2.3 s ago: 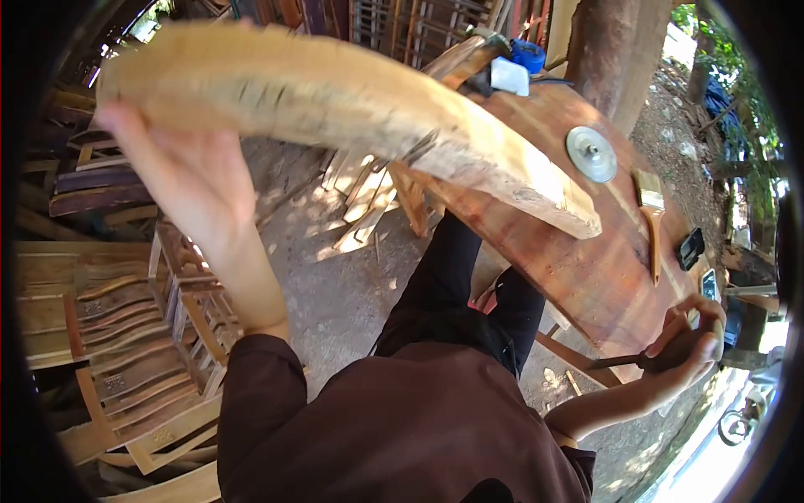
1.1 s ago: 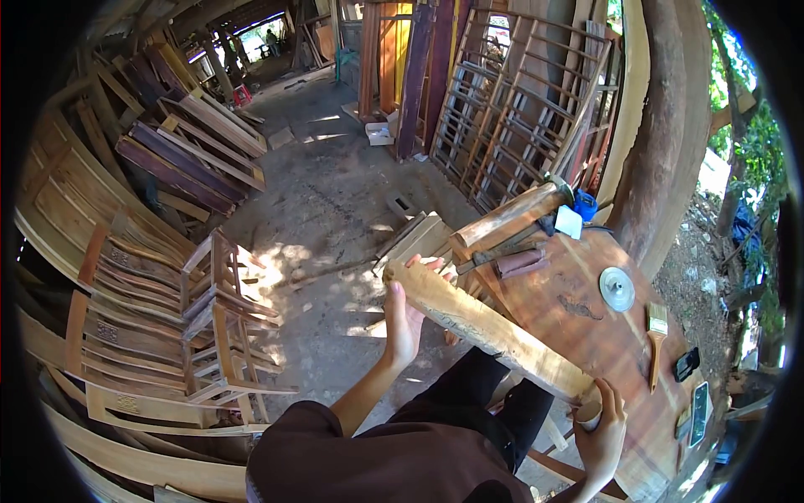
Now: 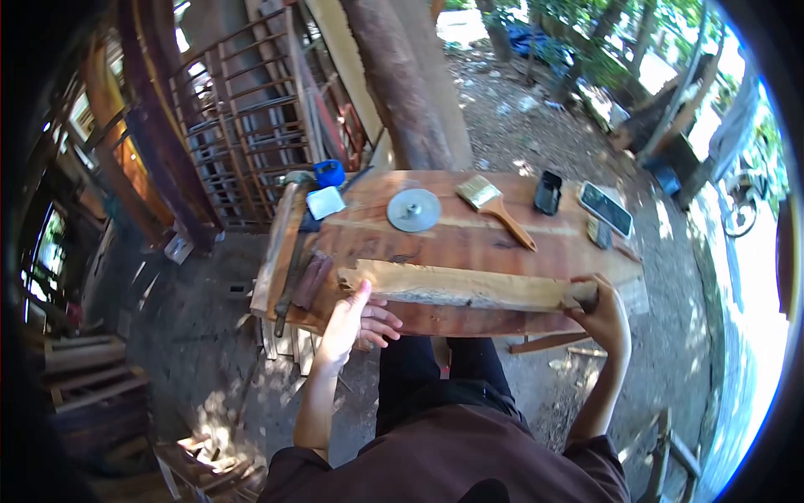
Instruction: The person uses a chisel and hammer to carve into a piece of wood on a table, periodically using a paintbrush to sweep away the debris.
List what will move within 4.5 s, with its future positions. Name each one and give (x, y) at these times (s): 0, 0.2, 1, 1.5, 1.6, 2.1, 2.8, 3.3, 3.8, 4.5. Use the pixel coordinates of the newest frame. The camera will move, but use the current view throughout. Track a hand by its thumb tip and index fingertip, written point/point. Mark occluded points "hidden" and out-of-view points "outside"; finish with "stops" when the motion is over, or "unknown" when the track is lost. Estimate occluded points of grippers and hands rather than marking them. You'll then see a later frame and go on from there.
long pale wooden plank: (462, 288) (466, 288) (479, 285) (476, 285) (476, 284) (476, 287) (481, 296) (494, 295) (488, 292) (458, 284)
wooden-handled chisel: (582, 296) (581, 292) (584, 283) (584, 282) (585, 282) (583, 283) (585, 285) (627, 304) (533, 271) (517, 257)
left hand: (361, 283)/(381, 306) (366, 283)/(385, 309) (398, 274)/(397, 259) (396, 273)/(393, 261) (396, 272)/(393, 261) (396, 273)/(395, 261) (392, 270)/(394, 263) (428, 302)/(410, 259) (422, 302)/(401, 265) (418, 294)/(398, 255)

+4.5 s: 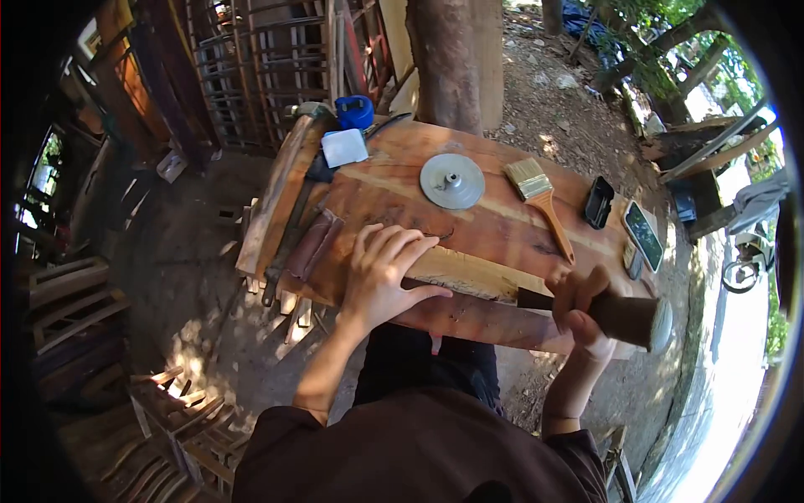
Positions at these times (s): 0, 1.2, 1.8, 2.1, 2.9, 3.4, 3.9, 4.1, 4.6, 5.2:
long pale wooden plank: (484, 278) (495, 278) stops
wooden-handled claw hammer: (279, 174) (279, 174) (279, 174) (285, 165) (277, 161) (261, 104) (527, 218) (545, 218) (594, 261) (673, 349)
left hand: (445, 292)/(433, 242) (436, 289)/(419, 243) (435, 282)/(423, 238) (286, 205)/(274, 195) (282, 186)/(260, 188) (247, 171)/(235, 148) (506, 242)/(483, 231) (530, 236)/(507, 216) (523, 247)/(553, 230) (644, 403)/(694, 294)
right hand: (579, 318)/(592, 310) (570, 309)/(577, 314) (560, 312)/(573, 314) (562, 303)/(573, 311) (557, 306)/(566, 302) (556, 301)/(568, 305) (564, 299)/(572, 305) (569, 292)/(575, 301) (566, 299)/(572, 293) (539, 298)/(548, 286)

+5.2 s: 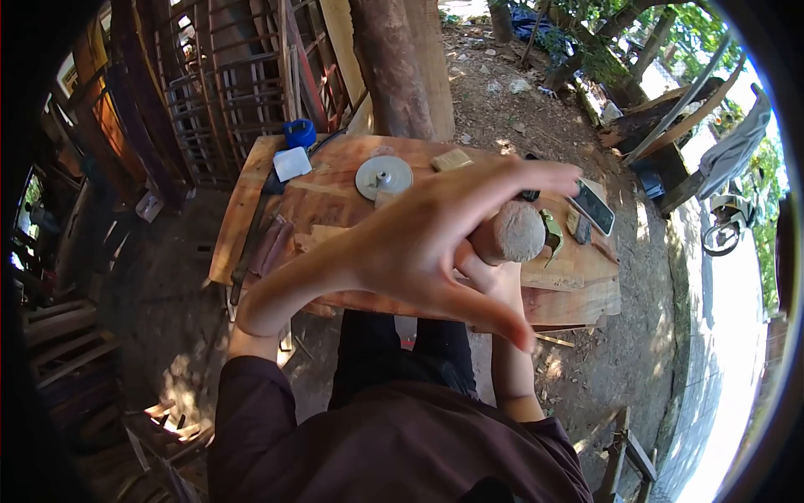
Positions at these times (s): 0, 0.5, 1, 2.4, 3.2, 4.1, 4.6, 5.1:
wooden-handled claw hammer: (550, 234) (550, 234) (423, 207) (613, 352) (628, 337) (683, 343) (661, 344) (655, 338)
left hand: (531, 294)/(561, 181) (556, 270)/(539, 235) (555, 266)/(526, 241) (546, 251)/(519, 241) (545, 266)/(519, 245) (518, 262)/(508, 247) (513, 263)/(498, 249) (510, 268)/(508, 243)
right hand: (443, 246)/(451, 235) (491, 284)/(484, 246) (487, 223)/(494, 196) (620, 362)/(614, 340) (615, 339)/(621, 336) (613, 335)/(634, 314) (612, 351)/(622, 335) (609, 348)/(624, 336)

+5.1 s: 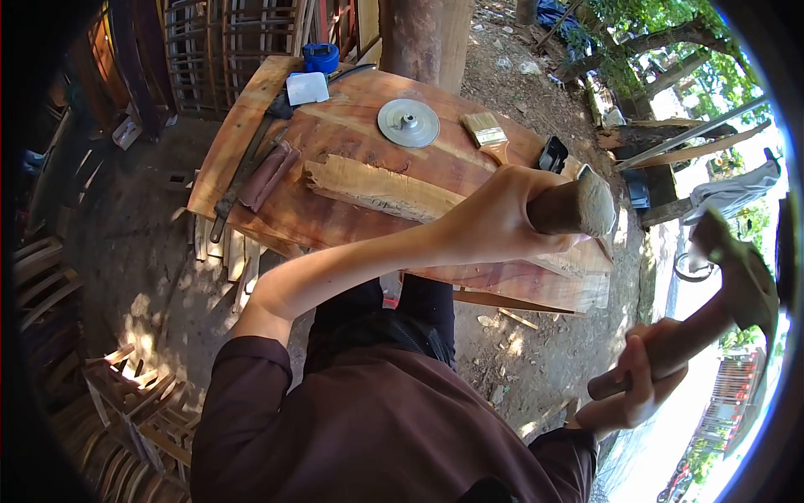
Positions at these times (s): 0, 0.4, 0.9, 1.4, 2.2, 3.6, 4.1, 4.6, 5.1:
wooden-handled chisel: (546, 210) (545, 233) (531, 271) (533, 272) (531, 269) (535, 270) (537, 264) (549, 244) (547, 240)
wooden-handled claw hammer: (688, 337) (670, 349) (640, 413) (605, 420) (618, 416) (638, 430) (632, 417) (655, 409) (668, 391)
left hand: (566, 246)/(566, 221) (555, 268)/(575, 222) (554, 297)/(550, 275) (553, 307)/(550, 281) (557, 305)/(555, 277) (560, 305)/(558, 277) (564, 296)/(557, 270) (578, 265)/(566, 244) (576, 259)/(564, 239)
right hand: (636, 339)/(648, 331) (614, 343)/(628, 335) (605, 373)/(620, 377) (583, 392)/(595, 395) (589, 392)/(602, 390) (619, 407)/(626, 403) (599, 397)/(609, 395) (628, 390)/(639, 390) (632, 373)/(650, 362)

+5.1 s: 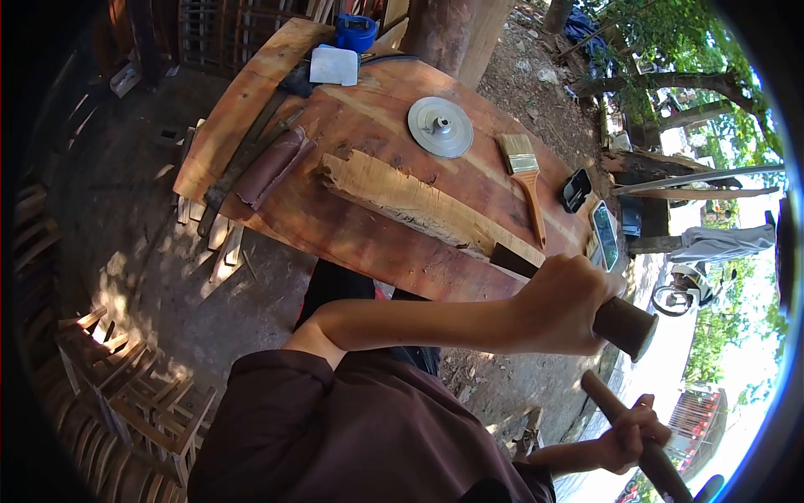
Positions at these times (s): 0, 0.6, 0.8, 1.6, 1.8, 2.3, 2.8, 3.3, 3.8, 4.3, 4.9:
long pale wooden plank: (472, 229) (472, 229) (472, 229) (472, 229) (472, 229) (472, 229) (472, 229) (444, 214) stops
wooden-handled chisel: (577, 302) (577, 301) (577, 300) (553, 330) (544, 338) (544, 339) (542, 258) (499, 294) (515, 236) (517, 225) (588, 223)
wooden-handled claw hammer: (643, 446) (637, 420) (663, 459) (599, 444) (597, 469) (584, 443) (616, 328) (577, 279) (571, 281) stops
left hand: (599, 326)/(594, 307) (598, 325)/(596, 306) (598, 325)/(595, 305) (564, 366)/(574, 341) (565, 370)/(567, 351) (548, 375)/(560, 351) (582, 246)/(555, 265) (516, 262)/(483, 294) (524, 201)/(498, 226) (521, 186)/(502, 214) (613, 194)/(605, 179)
right hand: (616, 426)/(633, 418) (615, 437)/(628, 428) (610, 438)/(622, 430) (567, 426)/(575, 422) (574, 445)/(582, 443) (556, 424)/(564, 425) (591, 329)/(596, 329) (571, 282)/(578, 276) (567, 286)/(576, 281) stops

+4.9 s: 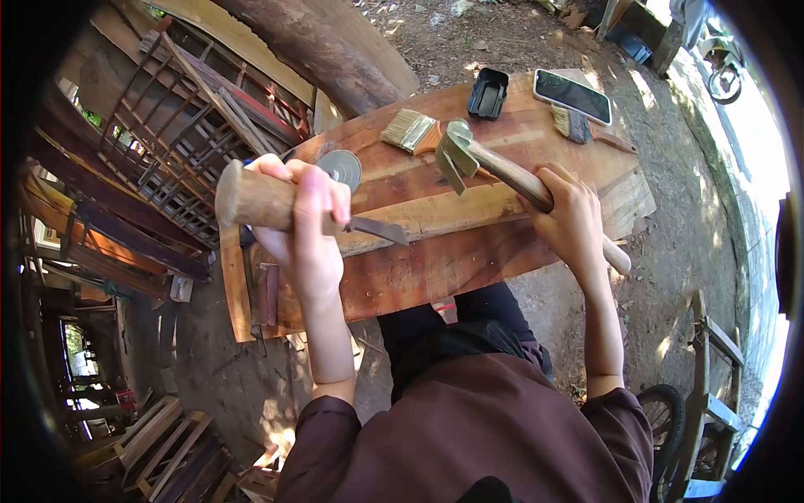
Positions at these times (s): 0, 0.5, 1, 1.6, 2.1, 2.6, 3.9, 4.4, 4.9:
wooden-handled chisel: (314, 211) (325, 226) (328, 223) (325, 225) (332, 195) (337, 176) (343, 166) (346, 169) (349, 174)
wooden-handled claw hammer: (528, 186) (528, 188) (529, 188) (527, 188) (528, 187) (527, 186) (527, 186) (545, 101) (445, 89)
left hand: (304, 170)/(286, 175) (264, 188)/(286, 218) (272, 184)/(290, 215) (271, 185)/(290, 219) (303, 135)/(315, 175) (319, 114)/(327, 151) (343, 106)/(341, 128) (351, 104)/(353, 128) (354, 110)/(360, 135)
right hand: (529, 196)/(539, 186) (530, 197)/(539, 187) (532, 199)/(541, 188) (531, 198)/(540, 186) (530, 196)/(539, 186) (534, 201)/(540, 186) (534, 203)/(536, 183) (528, 146)/(542, 132) (416, 191)/(432, 109)

